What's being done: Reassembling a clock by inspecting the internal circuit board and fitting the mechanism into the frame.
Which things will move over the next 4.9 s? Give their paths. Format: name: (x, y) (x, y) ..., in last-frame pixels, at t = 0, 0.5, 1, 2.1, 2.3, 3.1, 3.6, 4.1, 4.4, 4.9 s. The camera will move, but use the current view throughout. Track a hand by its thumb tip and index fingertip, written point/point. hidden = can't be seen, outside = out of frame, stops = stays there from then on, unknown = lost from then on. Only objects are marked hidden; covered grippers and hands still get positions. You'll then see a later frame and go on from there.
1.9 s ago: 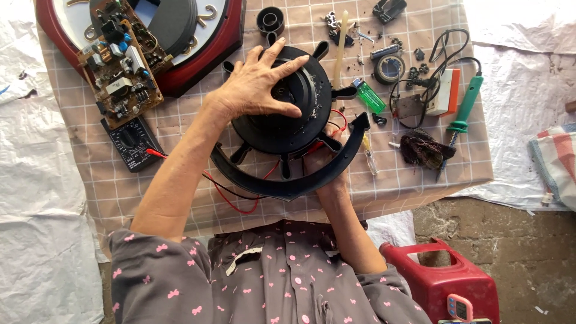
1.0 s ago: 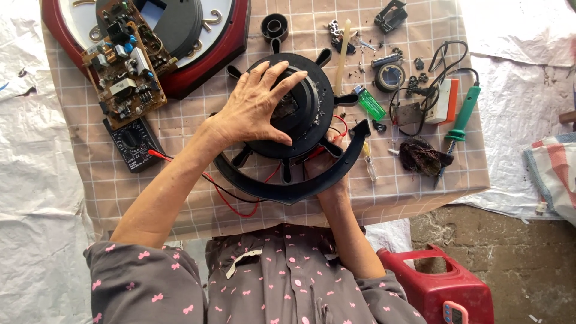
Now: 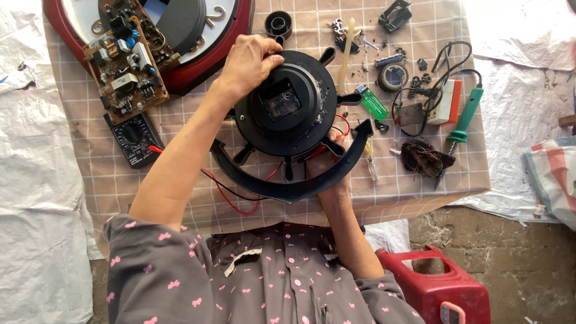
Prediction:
red and black multimeter probes with leads: (318, 151) (318, 152) (317, 154) (324, 171) (326, 175) (354, 198) (351, 198) (327, 271) (323, 277) (182, 174)
small silver screw: (242, 118) (242, 122) (241, 127) (247, 133) (243, 134) (248, 142) (248, 140) (252, 128) stops
left hand: (283, 60)/(280, 48) (278, 61)/(277, 55) (271, 64)/(272, 58) (282, 65)/(289, 60) (279, 65)/(283, 61) (264, 67)/(260, 51) (296, 208)/(293, 181) (301, 198)/(296, 172) (287, 200)/(291, 179) (157, 174)/(158, 176)
right hand: (357, 162)/(350, 163) (336, 143)/(326, 145) (334, 139)/(323, 142) (358, 157)/(346, 143) (357, 159)/(344, 144) (378, 187)/(364, 183) (375, 188)/(363, 182) (327, 287)/(325, 278) (316, 285)/(334, 288) (181, 199)/(179, 187)

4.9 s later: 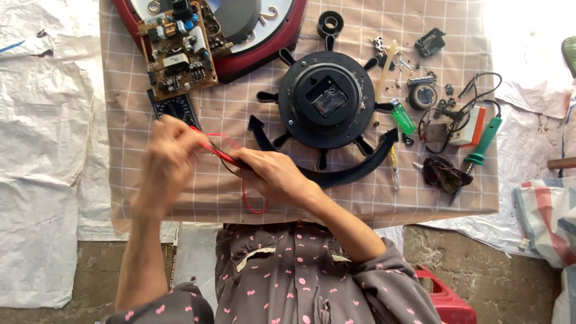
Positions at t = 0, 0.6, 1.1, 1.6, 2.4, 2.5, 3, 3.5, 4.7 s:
round black clock back with mechanism: (326, 100) (326, 100) (329, 98) (327, 98) (328, 97) (328, 98) (332, 63) (405, 41) (446, 93)
red and black multimeter probes with leads: (221, 154) (201, 132) stops
small silver screw: (291, 122) (291, 122) (291, 122) (291, 122) (285, 113) (285, 113) (273, 69) (348, 2) (411, 58)
left hand: (211, 146)/(209, 149) (158, 110)/(147, 72) (290, 104)/(273, 79) (290, 99)/(275, 75) (293, 91)/(277, 66) (292, 88)/(276, 64) (276, 39)/(266, 15) (323, 67)/(326, 34) (350, 117)/(355, 86)
right hand: (234, 173)/(233, 161) (387, 93)/(395, 78) (375, 95)/(375, 80) (372, 100)/(376, 84) (368, 103)/(376, 88) (370, 103)/(377, 89) (399, 64)/(399, 46) (463, 68)/(486, 40) (482, 138)/(505, 123)

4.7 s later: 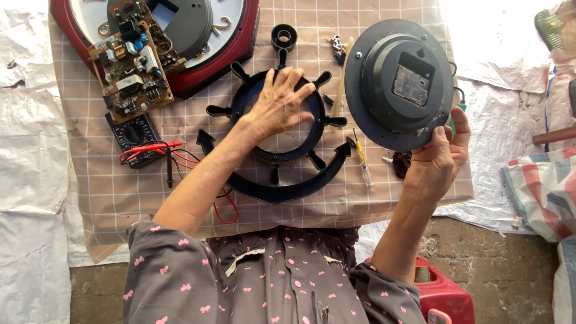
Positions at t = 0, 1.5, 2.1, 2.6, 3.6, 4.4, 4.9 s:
round black clock back with mechanism: (399, 86) (382, 100) (387, 98) (388, 102) (306, 111) (279, 116) (278, 117)
small silver screw: (358, 55) (338, 75) (345, 72) (347, 75) (259, 104) (235, 115) (235, 112)
left hand: (312, 119)/(312, 87) (302, 91)/(297, 84) (245, 73)/(242, 74) (247, 86)/(238, 95) (233, 95)/(241, 91) (233, 111)/(234, 101) (233, 108)/(233, 94)
right hand: (436, 128)/(456, 110) (422, 135)/(440, 119) (426, 136)/(444, 121) (425, 139)/(442, 124) (351, 130)/(361, 113) (314, 127)/(325, 106) (311, 129)/(323, 108)

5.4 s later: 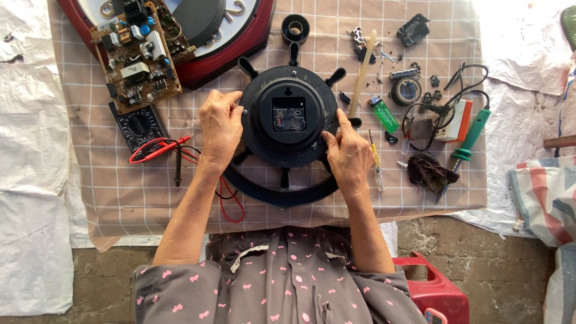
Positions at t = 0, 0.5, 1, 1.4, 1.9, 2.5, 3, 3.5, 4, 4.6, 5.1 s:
black anchor and ship-wheel clock frame: (285, 168) (285, 168) (285, 168) (285, 168) (285, 168) (285, 168) (285, 168) (290, 172) (324, 167) (339, 106) (334, 97)
small silver screw: (245, 112) (244, 109) (244, 112) (243, 110) (243, 109) (243, 113) (244, 114) (244, 119) (256, 143) (289, 161) (296, 157)
left hand: (241, 108)/(242, 94) (240, 108)/(241, 97) (238, 110)/(239, 94) (237, 108)/(238, 95) (237, 106)/(238, 93) (240, 109)/(238, 102) (244, 111)/(246, 98) (244, 107)/(247, 97) (236, 126)/(228, 106) (248, 190)/(241, 168) (257, 192)/(250, 166)
right hand: (324, 131)/(339, 110) (324, 129)/(338, 109) (321, 134)/(340, 110) (307, 161)/(336, 107) (303, 156)/(332, 105) (308, 168)/(334, 117) (357, 195)/(362, 178) (332, 193)/(344, 180) (374, 160)/(375, 143) (341, 42)/(334, 37) (327, 43)/(319, 39)

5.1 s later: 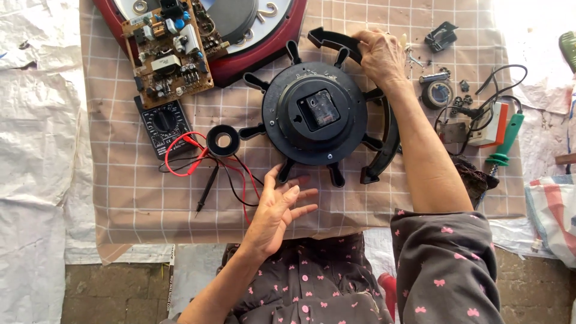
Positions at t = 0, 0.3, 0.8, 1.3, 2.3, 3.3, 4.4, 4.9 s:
yellow and clear tester screwdriver: (413, 167) (413, 167) (413, 167) (413, 167) (413, 167) (380, 92) (396, 73) (396, 70)
left hand: (296, 188)/(282, 163) (277, 195)/(273, 171) (269, 123)/(257, 100) (280, 129)/(264, 96) (244, 168)/(235, 145) (273, 127)/(260, 112) (275, 125)/(262, 109) (275, 122)/(264, 108)
right hand: (361, 42)/(352, 39) (381, 69)/(378, 55) (369, 118)/(367, 97) (362, 125)/(364, 96) (403, 185)/(422, 174) (383, 112)/(382, 110) (388, 108)/(385, 107) (388, 106)/(385, 105)

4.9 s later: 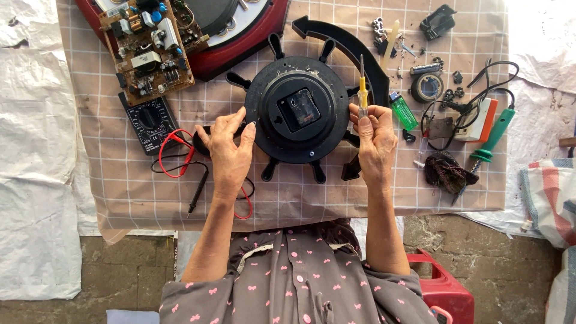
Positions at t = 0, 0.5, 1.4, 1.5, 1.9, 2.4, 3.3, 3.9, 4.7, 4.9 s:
round black clock back with mechanism: (297, 110) (297, 110) (301, 103) (299, 98) stops
yellow and clear tester screwdriver: (363, 88) (355, 93) (357, 93) (355, 94) (359, 99) (363, 110) (386, 164) (386, 164) hidden hidden
small silver screw: (312, 154) (312, 154) (322, 149) (317, 145) (313, 145) (313, 145) (316, 145) (357, 119) (366, 117) (366, 118)
left hand: (254, 125)/(245, 109) (254, 122)/(246, 108) (264, 128)/(243, 96) (268, 130)/(255, 104) (287, 142)/(256, 107) (289, 145)/(255, 115) (287, 144)/(255, 116) (279, 138)/(260, 114) (255, 133)/(236, 102) (255, 136)/(238, 107)
right hand: (363, 114)/(361, 111) (360, 117)/(359, 114) (359, 118)/(361, 112) (359, 117)/(360, 112) (360, 117)/(360, 114) (369, 122)/(370, 117) (321, 150)/(323, 143) (354, 121)/(351, 122) (365, 118)/(362, 121) (365, 119)/(362, 122)

